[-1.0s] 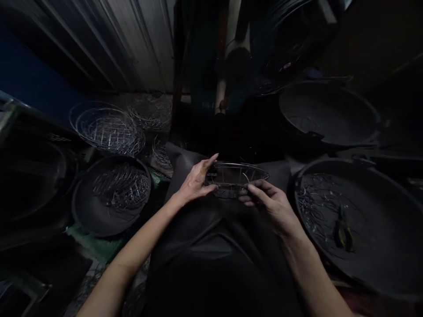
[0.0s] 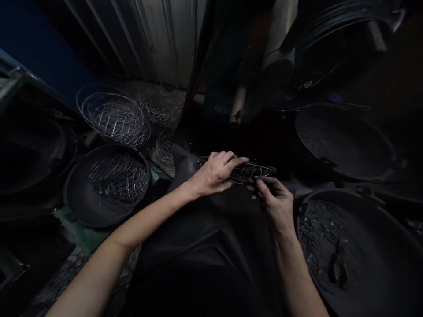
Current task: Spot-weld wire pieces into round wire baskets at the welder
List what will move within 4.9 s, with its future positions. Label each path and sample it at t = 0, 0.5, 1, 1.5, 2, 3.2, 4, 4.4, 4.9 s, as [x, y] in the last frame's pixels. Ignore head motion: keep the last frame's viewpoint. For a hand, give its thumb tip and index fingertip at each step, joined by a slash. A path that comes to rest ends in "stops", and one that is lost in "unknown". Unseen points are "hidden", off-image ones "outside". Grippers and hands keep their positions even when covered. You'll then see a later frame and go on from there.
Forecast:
round wire basket: [238, 173] [247, 168] [248, 157] [247, 144] [247, 134] [241, 126] [237, 142] [244, 178] [239, 179]
small bent wire piece: [255, 173] [261, 167] [254, 156] [250, 142] [247, 133] [243, 125] hidden hidden hidden
left hand: [230, 179]/[246, 159] [234, 176]/[251, 157] [229, 167]/[242, 146] [229, 156]/[236, 134] [228, 149]/[234, 126] [224, 139]/[232, 117] [223, 149]/[234, 126] [231, 189]/[243, 155] [225, 184]/[226, 156]
right hand: [256, 180]/[256, 179] [259, 176]/[258, 176] [253, 164]/[250, 164] [249, 150]/[247, 152] [246, 140]/[245, 143] [243, 131]/[241, 133] [280, 162]/[282, 152] [337, 239]/[337, 239] [310, 220]/[306, 220]

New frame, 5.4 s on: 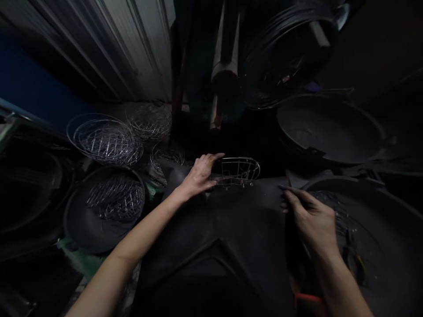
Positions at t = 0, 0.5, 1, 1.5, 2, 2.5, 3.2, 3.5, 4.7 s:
round wire basket: [231, 172] [224, 157] [218, 141] [216, 135] [213, 132] [225, 180] [225, 185] [228, 185] [214, 145]
small bent wire piece: [281, 188] [231, 150] [222, 136] [218, 130] [219, 128] hidden hidden hidden hidden
left hand: [218, 178]/[223, 154] [211, 166]/[222, 146] [207, 151]/[213, 131] [206, 147]/[210, 127] [207, 141]/[210, 125] [220, 182]/[239, 164] [213, 187]/[219, 163] [215, 192]/[224, 168] [209, 154]/[210, 142]
right hand: [286, 191]/[282, 188] [229, 153]/[229, 158] [221, 139]/[222, 144] [218, 133]/[218, 137] [215, 132]/[216, 134] [316, 215]/[317, 214] [347, 217]/[336, 216] [347, 217]/[345, 214] [219, 145]/[221, 150]

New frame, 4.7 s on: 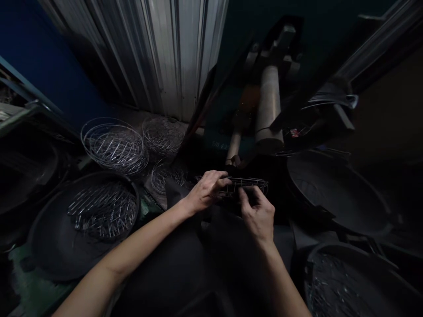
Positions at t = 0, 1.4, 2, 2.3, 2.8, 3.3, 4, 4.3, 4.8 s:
round wire basket: [234, 187] [235, 176] [233, 172] [235, 176] [239, 233] [235, 231] [237, 203] [233, 194] [234, 180]
small bent wire piece: [241, 184] [242, 175] [240, 173] hidden hidden hidden hidden hidden hidden
small bent wire piece: hidden hidden hidden hidden hidden hidden [246, 198] [242, 190] [241, 177]
left hand: [226, 195]/[231, 183] [225, 184]/[229, 177] [224, 179]/[230, 175] [221, 183]/[228, 173] [222, 241]/[231, 203] [218, 230]/[217, 201] [225, 204]/[240, 191] [221, 197]/[234, 185] [226, 184]/[235, 171]
right hand: [241, 189]/[239, 194] [240, 181]/[238, 182] [240, 178]/[237, 180] [260, 202]/[260, 192] [303, 287]/[297, 278] [325, 301]/[331, 309] [245, 201]/[243, 204] [240, 194]/[239, 198] [240, 181]/[240, 185]

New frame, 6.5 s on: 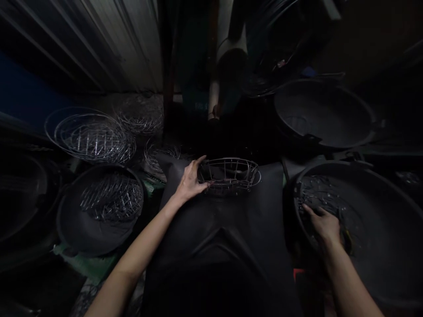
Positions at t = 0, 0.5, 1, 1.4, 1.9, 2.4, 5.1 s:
round wire basket: [228, 176] [226, 166] [231, 167] [229, 155] [226, 154] [218, 143] [226, 176]
small bent wire piece: hidden hidden hidden [278, 177] [242, 149] [227, 137] hidden
left hand: [212, 182]/[205, 157] [215, 171]/[213, 151] [219, 170]/[222, 151] [224, 164]/[225, 143] [218, 162]/[222, 142] [211, 151]/[213, 133] [210, 184]/[209, 159]

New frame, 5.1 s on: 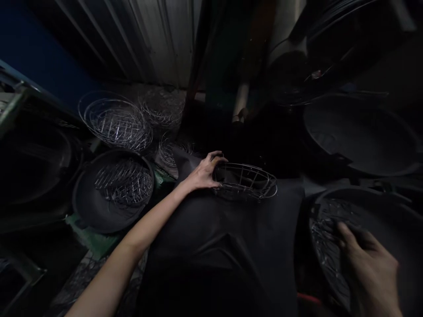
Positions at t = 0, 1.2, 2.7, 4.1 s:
round wire basket: [243, 181] [243, 137] [244, 183] [246, 152]
left hand: [224, 186]/[228, 161] [228, 149]/[235, 124] [243, 187]/[271, 164] [228, 160]/[242, 140]
right hand: [330, 220]/[331, 222] [247, 139]/[246, 143] [304, 221]/[303, 220] [252, 151]/[251, 157]

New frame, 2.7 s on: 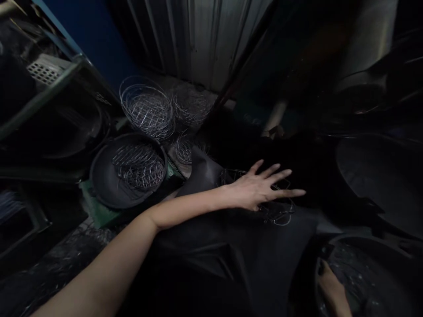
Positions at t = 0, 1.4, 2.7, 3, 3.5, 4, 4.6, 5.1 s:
round wire basket: [259, 197] [272, 168] [273, 142] [272, 140] [254, 191] [257, 197] [264, 190] [263, 195]
small bent wire piece: hidden [281, 165] [280, 138] [281, 137] hidden hidden hidden hidden
left hand: [257, 201]/[295, 187] [249, 170]/[270, 154] [254, 144]/[270, 129] [253, 143]/[271, 128] [274, 194]/[294, 188] [240, 201]/[252, 168] [250, 190]/[261, 171] [247, 192]/[263, 177]
right hand: [309, 254]/[307, 252] [280, 168]/[275, 174] [279, 143]/[276, 148] [278, 143]/[274, 146] [311, 264]/[308, 259] [313, 266]/[313, 268] [363, 297]/[364, 304] [346, 288]/[350, 295]

